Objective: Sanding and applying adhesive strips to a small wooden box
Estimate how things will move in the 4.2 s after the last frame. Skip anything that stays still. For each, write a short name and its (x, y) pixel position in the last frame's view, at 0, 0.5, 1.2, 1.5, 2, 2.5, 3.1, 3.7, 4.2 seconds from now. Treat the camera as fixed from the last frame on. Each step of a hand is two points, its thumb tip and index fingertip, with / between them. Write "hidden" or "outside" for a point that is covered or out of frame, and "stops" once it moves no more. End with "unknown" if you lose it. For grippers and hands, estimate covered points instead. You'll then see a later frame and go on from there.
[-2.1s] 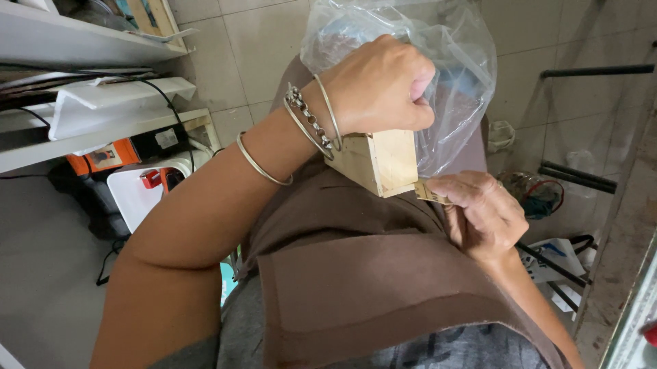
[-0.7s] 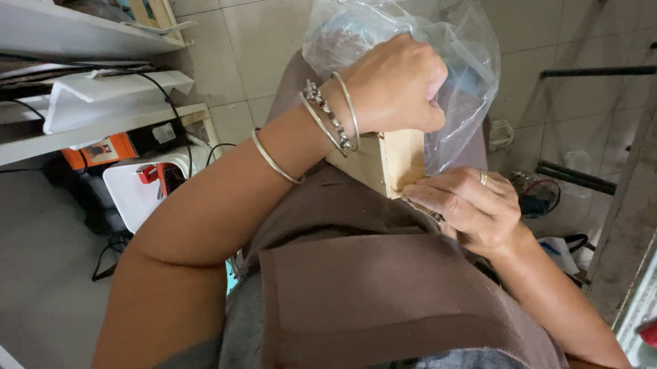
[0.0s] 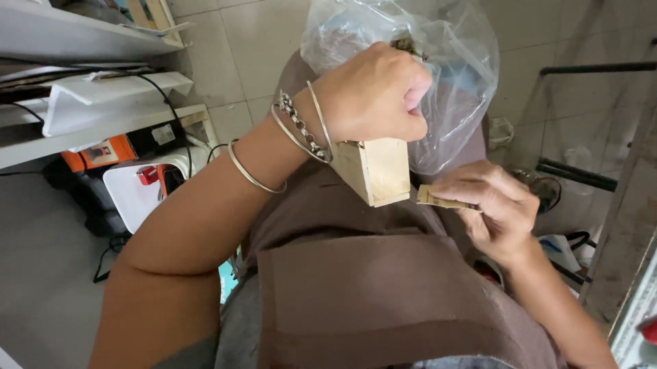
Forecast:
small wooden box: (374, 165) (377, 166) (381, 168) (374, 168) (382, 170) (386, 171) (381, 170) stops
small folded sandpaper piece: (441, 199) (426, 206) (422, 217) (457, 188) (441, 204) (421, 221) (424, 218) (448, 203) (436, 199)
left hand: (406, 117)/(388, 102) (413, 116)/(393, 108) (417, 116)/(400, 112) (407, 113)/(387, 107) (420, 116)/(403, 115) (426, 121)/(412, 117) (421, 119)/(404, 117) (415, 121)/(396, 117) (415, 122)/(400, 117)
right hand: (458, 202)/(439, 190) (436, 212)/(421, 191) (441, 220)/(418, 199) (465, 181)/(453, 180) (448, 212)/(434, 187) (426, 217)/(414, 202) (442, 220)/(420, 198) (444, 208)/(441, 195) (429, 194)/(424, 188)

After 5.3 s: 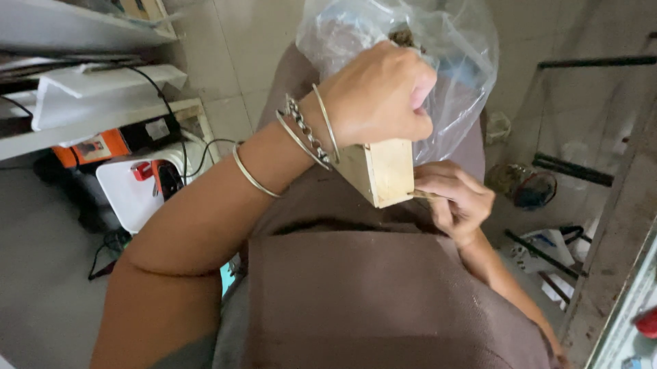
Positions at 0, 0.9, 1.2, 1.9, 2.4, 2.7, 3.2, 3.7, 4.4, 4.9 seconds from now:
small wooden box: (377, 167) (378, 167) (378, 166) (380, 160) (387, 156) (387, 156) (386, 154) (388, 149) (373, 111) (365, 83)
small folded sandpaper piece: (428, 195) (435, 196) (436, 199) (443, 187) (441, 200) (439, 193) (505, 177) (468, 166) (445, 173) (463, 139)
left hand: (413, 109)/(394, 109) (414, 113)/(394, 105) (415, 112)/(394, 105) (416, 108)/(396, 98) (425, 105)/(406, 104) (425, 108)/(411, 102) (425, 104)/(404, 101) (430, 99)/(409, 89) (417, 61)/(390, 46) (383, 3)/(361, 5)
right hand: (428, 187)/(420, 184) (444, 197)/(433, 189) (443, 195)/(429, 189) (440, 184)/(444, 180) (445, 195)/(440, 191) (442, 188)/(435, 182) (488, 169)/(496, 173) (467, 180)/(461, 173) (440, 180)/(452, 160) (465, 157)/(458, 130)

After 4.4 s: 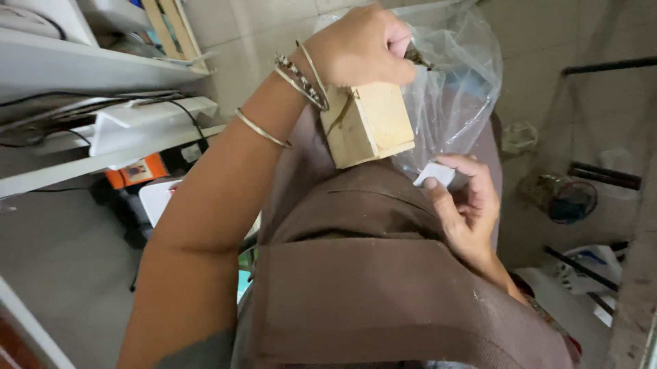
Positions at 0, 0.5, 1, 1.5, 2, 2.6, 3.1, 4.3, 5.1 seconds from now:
small wooden box: (368, 121) (357, 96) (368, 164) (362, 178) (371, 176) (368, 174) (388, 171) (374, 231) (385, 247)
small folded sandpaper piece: (435, 174) (447, 140) (391, 191) hidden hidden hidden hidden hidden hidden
left hand: (405, 74)/(377, 62) (367, 27)/(346, 31) (372, 209)/(357, 191) (360, 253)/(336, 238) (343, 241)/(331, 238) (352, 222)/(339, 215) (397, 212)/(379, 204) (379, 302)/(368, 220) (376, 341)/(365, 294)
right hand: (431, 181)/(442, 162) (450, 157)/(443, 132) (367, 237)/(377, 213) (379, 247)/(362, 241) (392, 247)/(390, 245) (494, 190)/(478, 152) unknown

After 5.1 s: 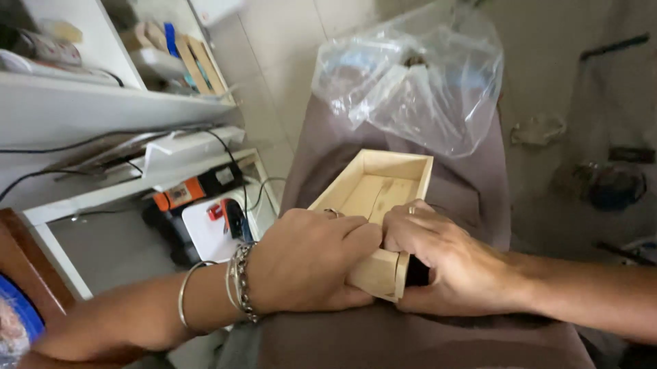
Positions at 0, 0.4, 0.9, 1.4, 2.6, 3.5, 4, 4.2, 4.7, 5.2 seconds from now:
small wooden box: (380, 205) (382, 213) (367, 236) (377, 199) (358, 168) (367, 160) (371, 168) (375, 161) (368, 123) (369, 107)
left hand: (380, 288)/(366, 246) (375, 300)/(366, 258) (346, 296)/(326, 259) (366, 270)/(347, 231) (378, 219)/(365, 172) (373, 206)/(375, 180) (389, 201)/(384, 163) (377, 205)/(376, 146) (373, 127)/(399, 126) (352, 107)/(399, 100)
right hand: (390, 286)/(404, 262) (398, 266)/(407, 272) (450, 279)/(499, 298) (429, 228)/(449, 214) (377, 171)/(374, 148) (399, 176)/(390, 138) (411, 161)/(408, 130) (409, 162)/(412, 137) (383, 183)/(398, 166) (392, 180)/(387, 174)

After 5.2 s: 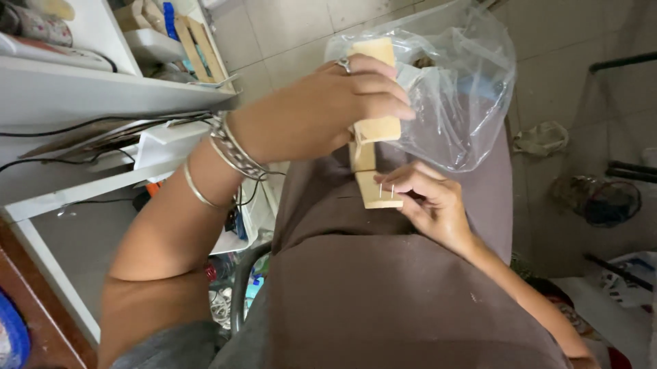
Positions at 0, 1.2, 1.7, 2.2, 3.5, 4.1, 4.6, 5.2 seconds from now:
small wooden box: (374, 121) (365, 136) (343, 109) (347, 109) (357, 123) (362, 122) (370, 113) (371, 109)
small folded sandpaper piece: hidden hidden hidden hidden (420, 173) (381, 169) (376, 159) (383, 151)
left hand: (356, 119)/(406, 118) (383, 91)/(391, 102) (361, 58)/(372, 80) (360, 68)/(374, 92) (362, 94)/(365, 74) (368, 85)/(369, 70) (373, 75)/(376, 60) (372, 70)/(375, 54)

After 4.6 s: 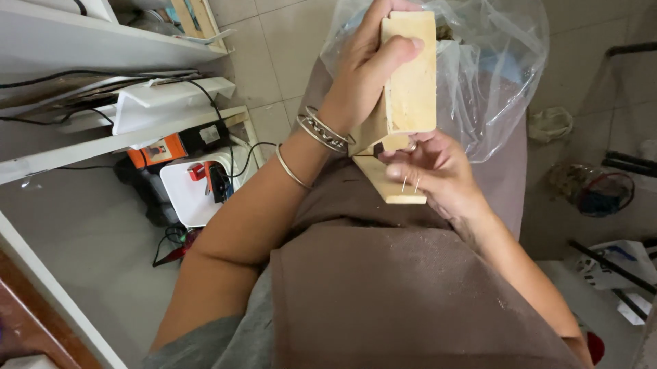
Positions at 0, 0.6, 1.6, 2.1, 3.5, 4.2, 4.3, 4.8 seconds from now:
small wooden box: (403, 92) (404, 87) (424, 96) (424, 100) (420, 101) (413, 91) stops
small folded sandpaper piece: (398, 145) (411, 137) (417, 147) (425, 150) (416, 153) (434, 151) (440, 150) (423, 137)
left hand: (415, 45)/(418, 26) (412, 38)/(416, 17) (428, 44)/(431, 32) (426, 49)/(429, 35) (422, 53)/(427, 38) (413, 44)/(420, 30) (413, 40)/(419, 30) (418, 44)/(413, 43)
right hand: (393, 173)/(404, 140) (417, 141)/(412, 134) (422, 149)/(420, 134) (421, 156)/(426, 146) (423, 154)/(416, 160) (440, 153)/(432, 160) (439, 157)/(434, 156) (411, 137)/(438, 147)

